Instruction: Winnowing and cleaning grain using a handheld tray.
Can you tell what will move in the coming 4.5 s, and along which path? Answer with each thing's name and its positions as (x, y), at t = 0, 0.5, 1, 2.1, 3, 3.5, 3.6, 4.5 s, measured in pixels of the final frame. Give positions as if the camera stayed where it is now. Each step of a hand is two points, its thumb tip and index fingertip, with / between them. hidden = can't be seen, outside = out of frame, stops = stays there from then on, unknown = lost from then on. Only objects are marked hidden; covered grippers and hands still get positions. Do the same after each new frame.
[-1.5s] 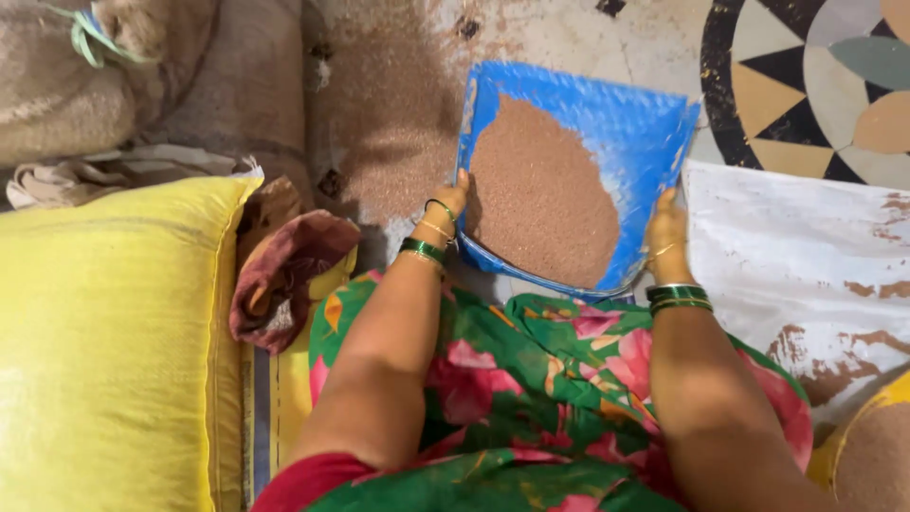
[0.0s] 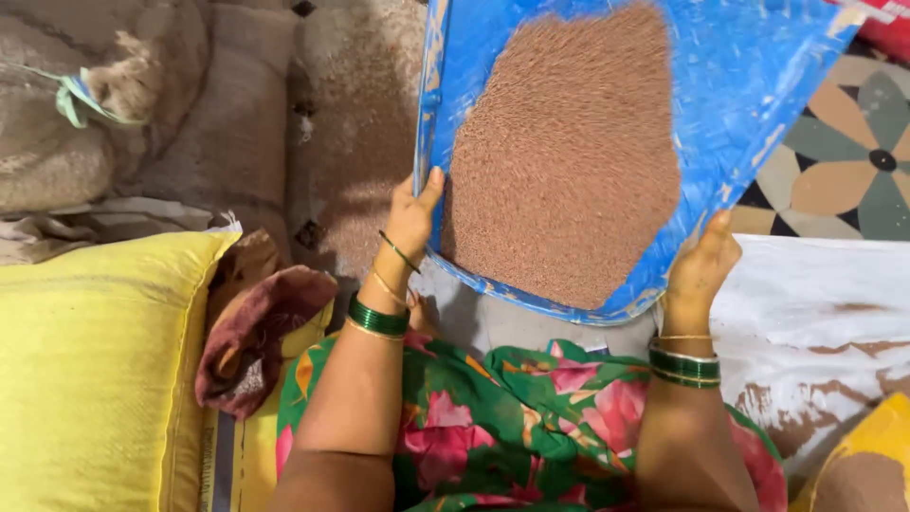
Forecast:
blue winnowing tray with grain: (597, 135) (562, 170) (571, 231) (601, 234) (581, 272) (581, 275) (578, 274) (633, 229)
left hand: (441, 175)/(449, 175) (444, 195)/(451, 195) (424, 233)/(447, 233) (462, 235)/(469, 241) (461, 267)/(465, 269) (448, 269)/(452, 274) (454, 269)/(457, 277) (493, 256)/(494, 227)
right hand: (727, 213)/(681, 219) (672, 226)/(644, 229) (710, 259)/(691, 291) (723, 304)/(703, 335) (705, 305)/(685, 339) (708, 308)/(694, 336) (710, 305)/(693, 340) (750, 306)/(718, 302)

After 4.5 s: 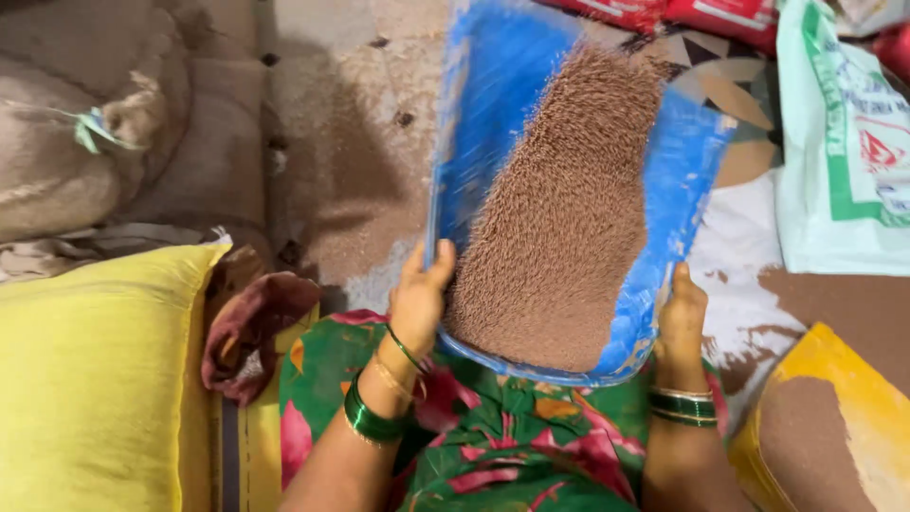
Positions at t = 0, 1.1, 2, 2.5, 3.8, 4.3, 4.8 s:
blue winnowing tray with grain: (569, 202) (586, 162) (531, 255) (537, 263) (555, 199) (531, 254) (534, 262)
left hand: (459, 242)/(458, 221) (428, 236)/(436, 220) (428, 265)/(435, 269) (427, 264)/(409, 270) (428, 223)/(433, 216) (427, 267)/(436, 276) (426, 277)/(431, 278)
right hand: (687, 266)/(660, 266) (731, 250)/(689, 257) (643, 271)/(633, 303) (653, 267)/(648, 297) (688, 236)/(677, 268) (646, 261)/(641, 297) (646, 269)/(640, 303)

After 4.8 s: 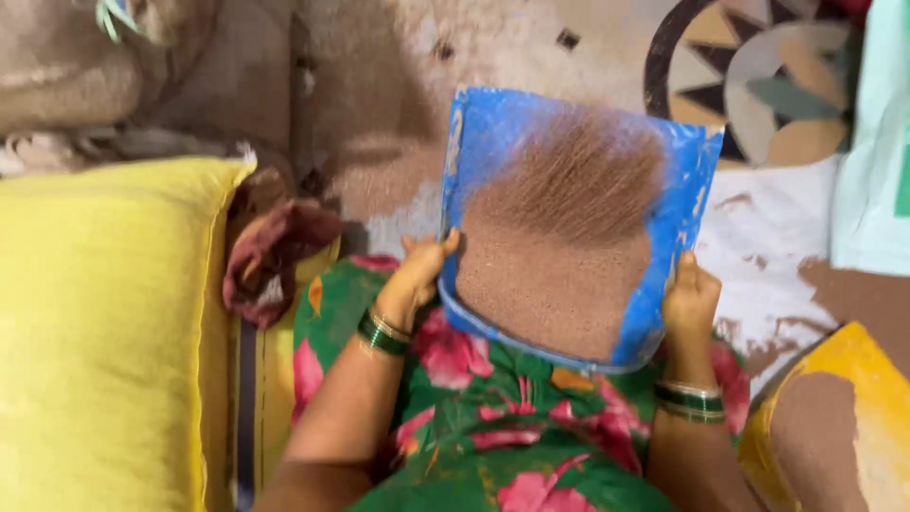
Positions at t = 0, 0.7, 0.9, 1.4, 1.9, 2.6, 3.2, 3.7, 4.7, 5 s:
blue winnowing tray with grain: (572, 228) (589, 194) (667, 95) (627, 144) (581, 205) (647, 133) (641, 140) (580, 212) (573, 224) (584, 230)
left hand: (455, 229)/(460, 230) (465, 194)/(467, 200) (469, 160)/(478, 150) (470, 168)/(472, 160) (462, 206)/(465, 210) (468, 167)/(469, 145) (461, 169)/(463, 152) (454, 208)/(462, 210) (449, 231)/(452, 239) (451, 231)/(462, 225)
right hand: (692, 249)/(677, 284) (718, 233)/(699, 266) (820, 213)/(758, 215) (764, 227)/(735, 262) (705, 246)/(686, 281) (785, 227)/(748, 251) (783, 228)/(750, 268) (709, 260)/(693, 295) (695, 266)/(677, 297) (716, 283)/(694, 317)

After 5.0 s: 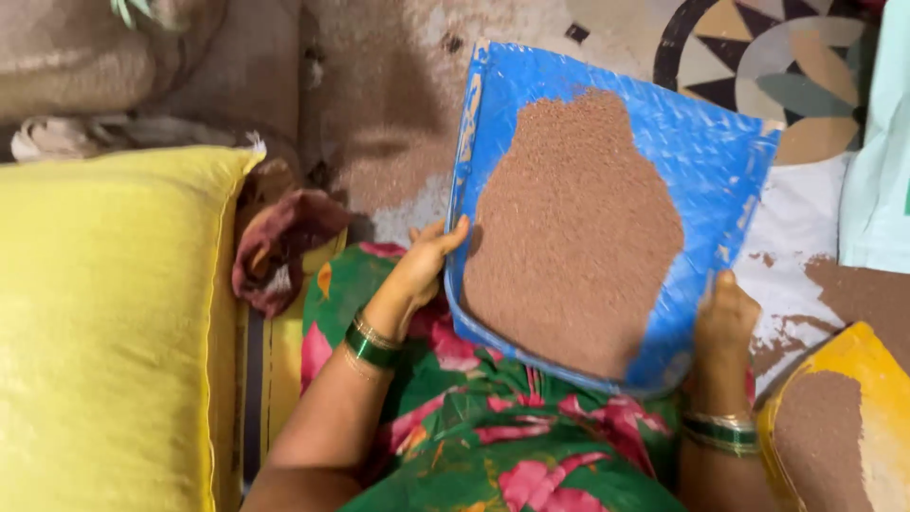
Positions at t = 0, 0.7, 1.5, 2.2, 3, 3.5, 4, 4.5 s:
blue winnowing tray with grain: (597, 219) (577, 264) (578, 259) (582, 262) (587, 249) (585, 253) (581, 239) (587, 247)
left hand: (465, 219)/(475, 213) (486, 237)/(477, 224) (495, 227)/(492, 211) (494, 234)/(487, 220) (496, 212)/(490, 193) (495, 214)/(492, 199) (494, 202)/(485, 201) (492, 210)/(470, 175)
right hand: (728, 273)/(705, 307) (697, 245)/(703, 236) (541, 185)/(520, 186) (550, 143)/(533, 106) (517, 247)/(514, 234) (576, 238)/(557, 235) (588, 210)/(565, 161) (563, 336)/(534, 309)

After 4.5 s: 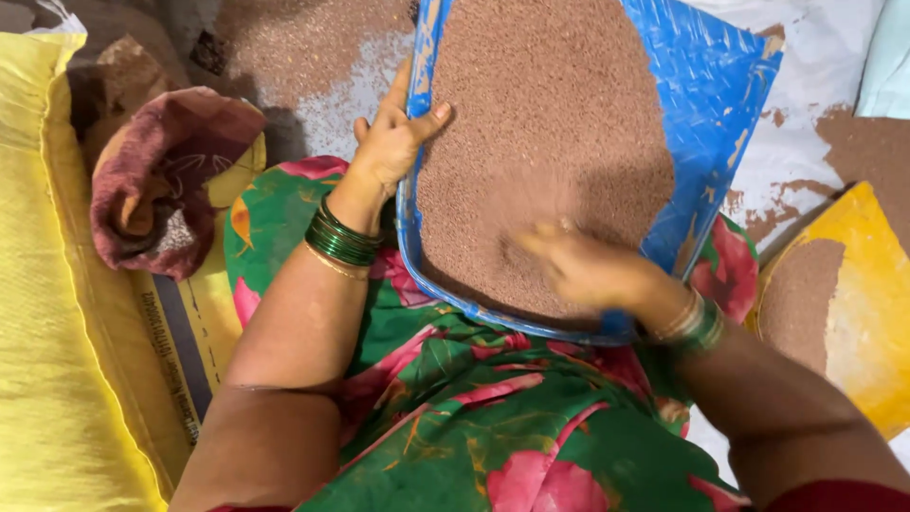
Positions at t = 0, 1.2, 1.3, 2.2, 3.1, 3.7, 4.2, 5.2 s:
blue winnowing tray with grain: (576, 149) (564, 153) (570, 149) (565, 147) (563, 145) (564, 162) (564, 157) (557, 147)
left hand: (452, 110)/(417, 58) (447, 110)/(414, 50) (452, 111)/(418, 51) (449, 94)/(421, 46) (456, 99)/(416, 41) (449, 103)/(421, 66) (458, 97)/(423, 39) (451, 94)/(418, 51)
right hand: (548, 261)/(514, 231) (601, 286)/(568, 270) (589, 330)/(550, 322) (469, 187)/(449, 135) (605, 177)/(574, 130) (569, 172)/(536, 145) (538, 207)/(498, 161) (490, 109)/(492, 88)

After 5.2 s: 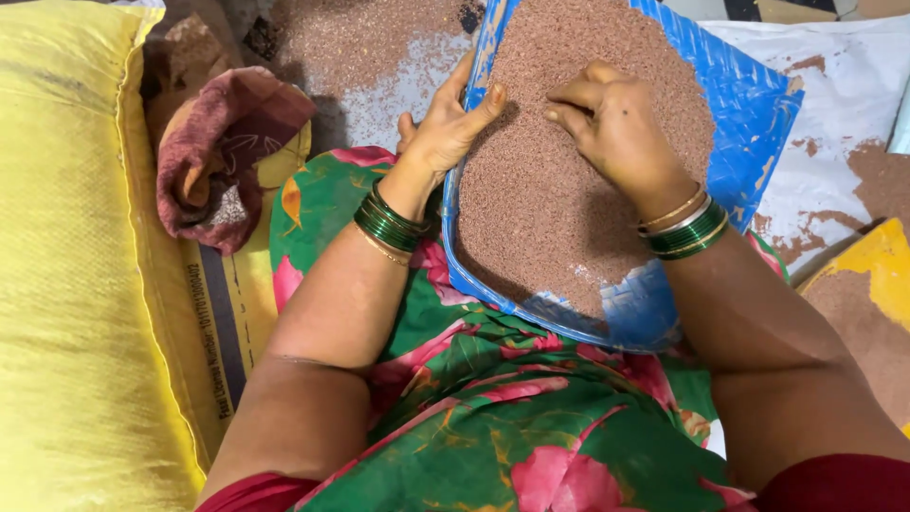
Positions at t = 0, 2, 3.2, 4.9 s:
blue winnowing tray with grain: (609, 159) (588, 193) (611, 177) (596, 191)
left hand: (509, 98)/(473, 52) (491, 104)/(483, 81) (470, 89)/(469, 50) (476, 80)/(466, 56)
right hand: (547, 116)/(552, 94) (570, 209)/(568, 173) (539, 157)/(513, 109) (621, 300)/(599, 288)

